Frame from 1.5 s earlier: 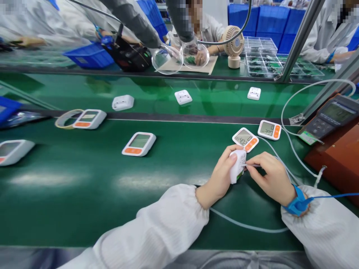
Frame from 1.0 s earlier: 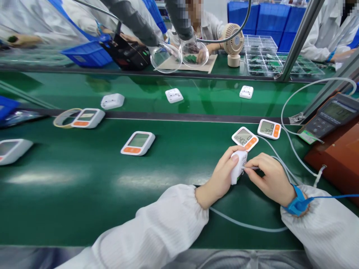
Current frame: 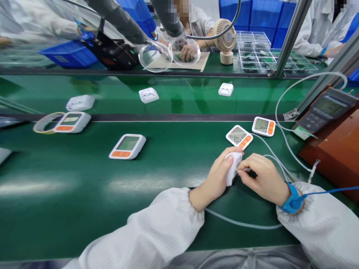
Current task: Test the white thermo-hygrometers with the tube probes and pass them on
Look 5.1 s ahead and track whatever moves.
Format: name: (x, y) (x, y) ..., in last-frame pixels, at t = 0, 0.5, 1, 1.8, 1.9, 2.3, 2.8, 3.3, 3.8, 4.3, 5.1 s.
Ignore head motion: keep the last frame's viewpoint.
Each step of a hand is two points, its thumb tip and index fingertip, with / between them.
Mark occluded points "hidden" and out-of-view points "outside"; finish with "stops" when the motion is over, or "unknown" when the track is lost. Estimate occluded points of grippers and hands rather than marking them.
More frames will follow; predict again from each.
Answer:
white thermo-hygrometer with orange buttons: (233, 167) (235, 168) (234, 168) (244, 159) (246, 158) (242, 155) (244, 158) stops
translucent tube probe: (276, 160) (276, 160) (276, 160) (258, 146) (260, 139) (271, 152) (264, 147) hidden hidden hidden hidden
left hand: (234, 155)/(242, 153) (233, 155)/(243, 152) (233, 158)/(242, 151) (240, 158)/(248, 146) (248, 170)/(247, 144) (250, 166)/(239, 142) (252, 172)/(242, 145) (254, 173)/(244, 145) (257, 179)/(245, 144) (256, 175)/(244, 144) (255, 174)/(243, 145)
right hand: (242, 168)/(241, 175) (241, 168)/(241, 175) (242, 169)/(241, 176) (255, 153)/(253, 158) (257, 151)/(253, 154) (251, 157)/(246, 140) (252, 159)/(250, 140) (253, 158)/(253, 140) (255, 156)/(257, 142) (254, 158)/(253, 143) (254, 160)/(254, 141)

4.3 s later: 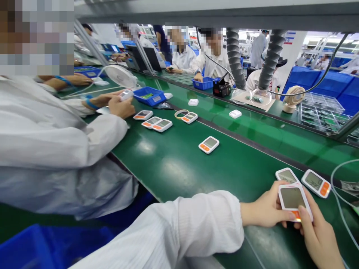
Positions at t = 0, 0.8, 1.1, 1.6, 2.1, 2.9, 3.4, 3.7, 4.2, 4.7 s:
white thermo-hygrometer with orange buttons: (294, 202) (294, 202) (294, 202) (295, 202) (296, 203) (311, 206) (323, 208) (324, 216) stops
white thermo-hygrometer with orange buttons: (209, 144) (209, 144) (209, 144) (209, 144) (209, 144) (209, 144) (209, 144) (209, 144) (236, 158) (264, 180)
translucent tube probe: (254, 252) (254, 252) (254, 252) (254, 252) (254, 252) (254, 252) (254, 252) (254, 252) (272, 215) (288, 258)
left hand: (304, 226)/(291, 187) (304, 225)/(291, 188) (304, 224)/(291, 188) (305, 225)/(291, 188) (304, 234)/(292, 188) (296, 217)/(296, 197) (289, 193)/(288, 193) (245, 145)/(246, 143) (250, 158)/(244, 147) (275, 176)/(273, 172)

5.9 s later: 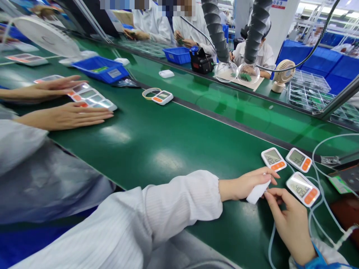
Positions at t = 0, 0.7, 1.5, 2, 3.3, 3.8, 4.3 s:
white thermo-hygrometer with orange buttons: (258, 191) (257, 191) (258, 193) (259, 194) (263, 191) (273, 173) (275, 177)
translucent tube probe: (270, 244) (270, 242) (270, 243) (270, 242) (270, 240) (282, 229) (280, 232)
left hand: (275, 179)/(278, 179) (274, 178)/(278, 179) (275, 181)/(281, 180) (274, 184)/(279, 179) (269, 167)/(274, 166) (277, 182)/(274, 166) (277, 192)/(277, 164)
right hand: (268, 194)/(265, 195) (267, 195)/(264, 195) (268, 195)/(266, 200) (268, 196)/(266, 202) (272, 190)/(269, 192) (286, 184)/(285, 173) (280, 184)/(282, 170)

